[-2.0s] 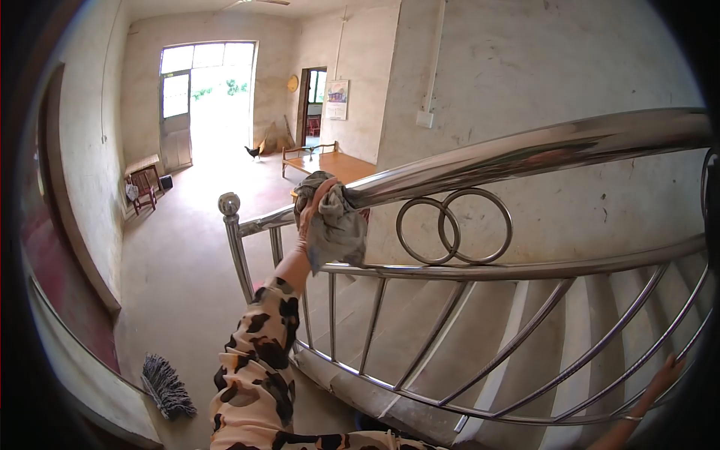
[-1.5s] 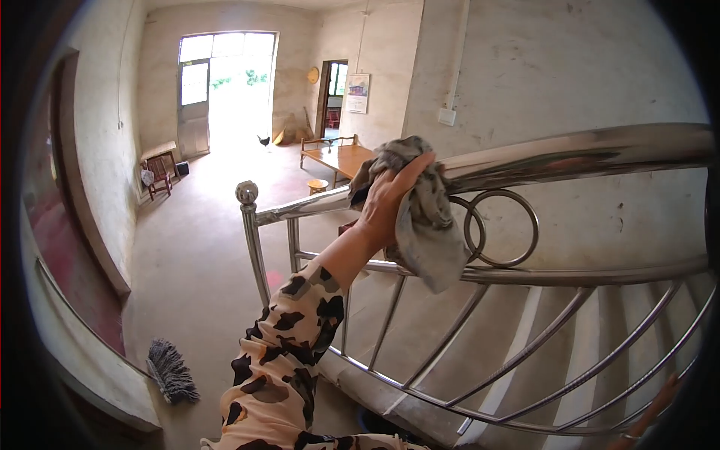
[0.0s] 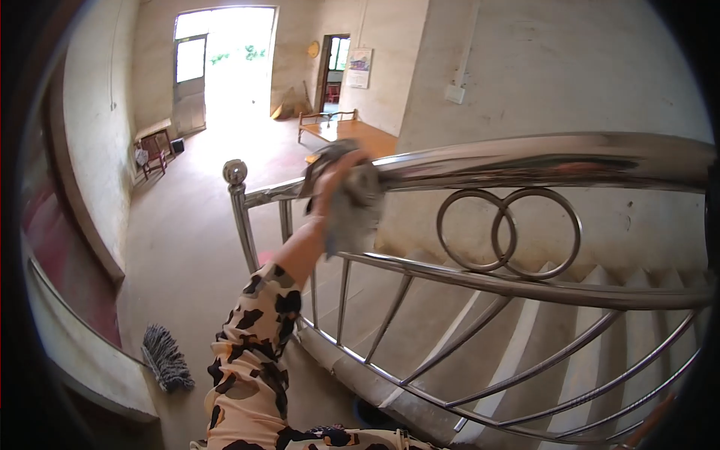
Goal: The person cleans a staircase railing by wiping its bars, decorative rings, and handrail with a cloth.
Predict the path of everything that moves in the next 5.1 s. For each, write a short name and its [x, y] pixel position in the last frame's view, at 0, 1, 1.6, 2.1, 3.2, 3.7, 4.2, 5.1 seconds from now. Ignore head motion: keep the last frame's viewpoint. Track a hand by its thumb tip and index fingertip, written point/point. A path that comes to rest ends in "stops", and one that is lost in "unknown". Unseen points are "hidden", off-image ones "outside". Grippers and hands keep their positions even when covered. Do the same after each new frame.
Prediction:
gray cleaning cloth: [351, 197] [349, 188] [320, 198] [288, 210] [636, 184] [500, 181] [605, 255] [590, 311]
left hand: [366, 173]/[365, 154] [358, 178]/[357, 147] [321, 185]/[316, 162] [279, 185]/[279, 184] [640, 181]/[676, 142] [517, 133]/[531, 110] [594, 296]/[645, 259] [584, 345]/[629, 297]

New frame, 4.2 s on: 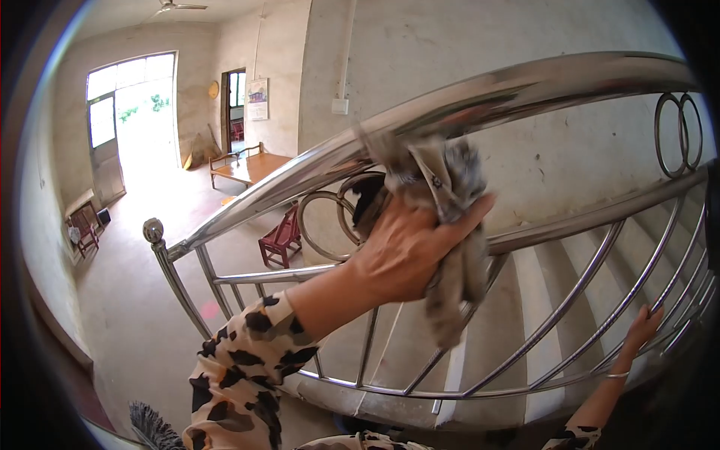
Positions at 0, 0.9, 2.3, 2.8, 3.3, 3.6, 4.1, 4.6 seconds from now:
gray cleaning cloth: [441, 208] [457, 264] [408, 380] [457, 300] [378, 356] [373, 317] [367, 347] [369, 340]
left hand: [451, 249]/[490, 197] [473, 297]/[496, 238] [418, 389]/[431, 377] [480, 348]/[488, 322] [395, 361]/[388, 342] [393, 326]/[383, 307] [357, 326]/[363, 321] [379, 332]/[372, 316]

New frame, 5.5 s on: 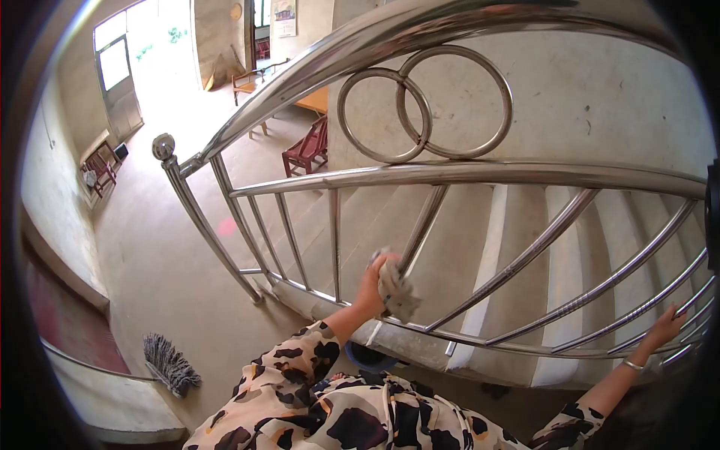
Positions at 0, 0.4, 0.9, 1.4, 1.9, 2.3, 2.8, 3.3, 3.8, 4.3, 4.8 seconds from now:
gray cleaning cloth: [395, 288] [335, 273] [338, 273] [331, 228] [340, 302] [275, 212] [304, 282] [278, 217] [296, 261] [303, 282] [422, 262]
left hand: [402, 284]/[396, 263] [321, 248]/[336, 247] [328, 254]/[327, 250] [340, 219]/[331, 200] [323, 277]/[334, 279] [256, 199]/[261, 193] [283, 257]/[294, 259] [266, 204]/[273, 198] [283, 244]/[292, 246] [291, 268]/[301, 266] [422, 248]/[412, 214]
right hand: [676, 306]/[682, 304] [675, 306]/[681, 307] [675, 306]/[680, 306] [677, 305]/[684, 305] [679, 305]/[687, 307] [678, 306]/[686, 310] [680, 304]/[686, 311] [682, 309]/[683, 320] [682, 315]/[683, 319] [683, 305]/[684, 316] [674, 307]/[683, 305]

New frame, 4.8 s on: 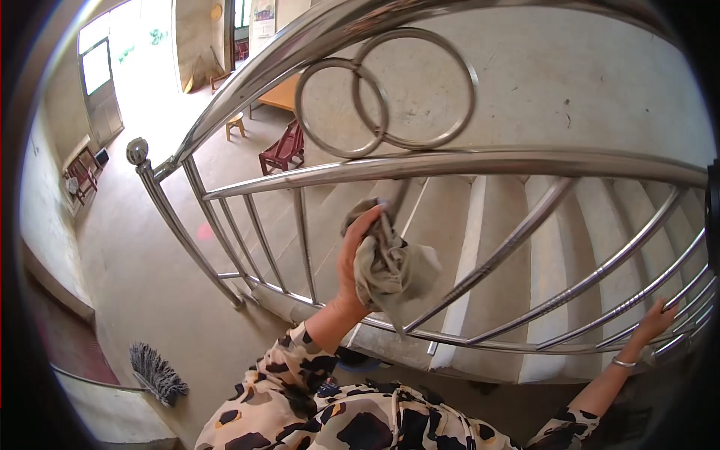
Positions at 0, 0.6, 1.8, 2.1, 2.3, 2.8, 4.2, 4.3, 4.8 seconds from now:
gray cleaning cloth: [389, 262] [454, 291] [676, 276] [522, 336] [469, 357] [524, 379] [701, 234] [706, 220] [564, 341]
left hand: [389, 247]/[376, 212] [454, 268]/[470, 247] [685, 247]/[679, 214] [525, 306]/[533, 306] [476, 335]/[479, 330] [520, 405]/[535, 337] [470, 275]/[468, 287] stops
right hand: [664, 298]/[674, 296] [661, 298]/[668, 295] [661, 303]/[673, 296] [660, 303]/[675, 296] [659, 305]/[675, 296] [519, 396]/[531, 365] [689, 259]/[703, 243] [699, 234]/[711, 222] [558, 344]/[571, 339]

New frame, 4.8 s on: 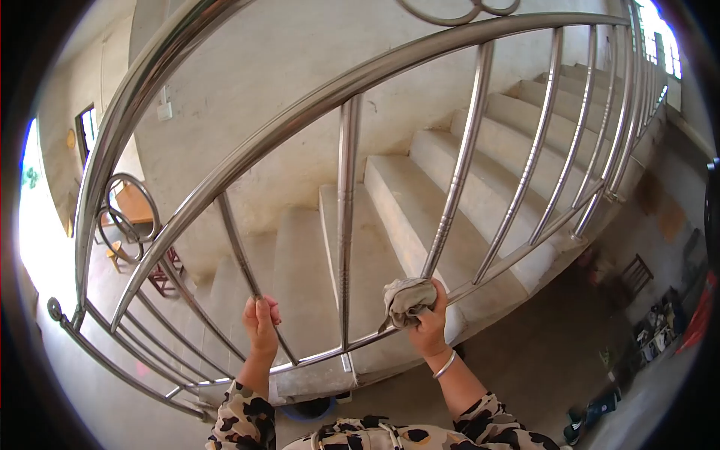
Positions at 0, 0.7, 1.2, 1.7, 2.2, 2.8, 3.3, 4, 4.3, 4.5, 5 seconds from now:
gray cleaning cloth: [408, 301] [545, 93] [524, 211] [576, 53] [536, 225] [562, 141] [620, 113] [594, 129] [577, 191] [593, 148] [579, 200]
left hand: [258, 299]/[272, 306] [257, 299]/[271, 306] [254, 298]/[268, 305] [251, 298]/[266, 305] [250, 299]/[264, 307] [249, 300]/[264, 306] [237, 302]/[252, 306] stops
right hand: [406, 307]/[414, 297] [535, 111]/[559, 99] [517, 220]/[537, 203] [577, 65]/[587, 52] [536, 233]/[541, 217] [567, 155]/[571, 139] [617, 118]/[632, 110] [599, 132]/[603, 119] [580, 192]/[586, 179] [600, 152]/[600, 143] [584, 205]/[590, 193]

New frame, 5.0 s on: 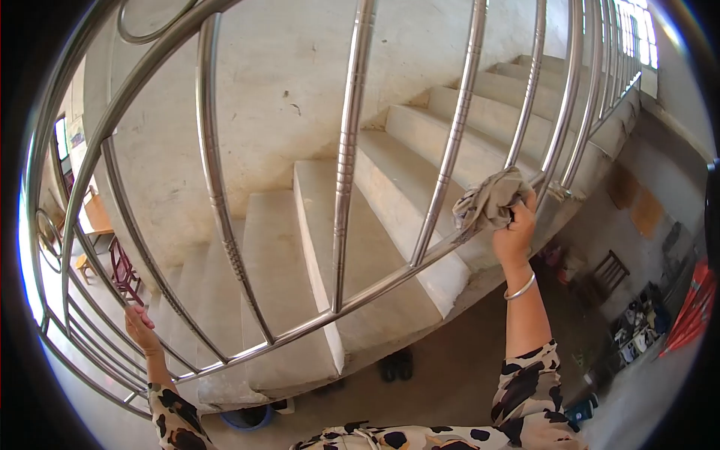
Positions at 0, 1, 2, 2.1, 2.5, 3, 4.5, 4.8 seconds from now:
gray cleaning cloth: [491, 201] [523, 193] [445, 251] [422, 290] [468, 243] [413, 272] [383, 297] [331, 320]
right hand: [499, 207]/[507, 191] [527, 185]/[521, 178] [443, 250]/[441, 243] [416, 284]/[417, 270] [471, 237]/[469, 220] [432, 261]/[425, 252] [361, 308]/[363, 295] [320, 325]/[321, 310]

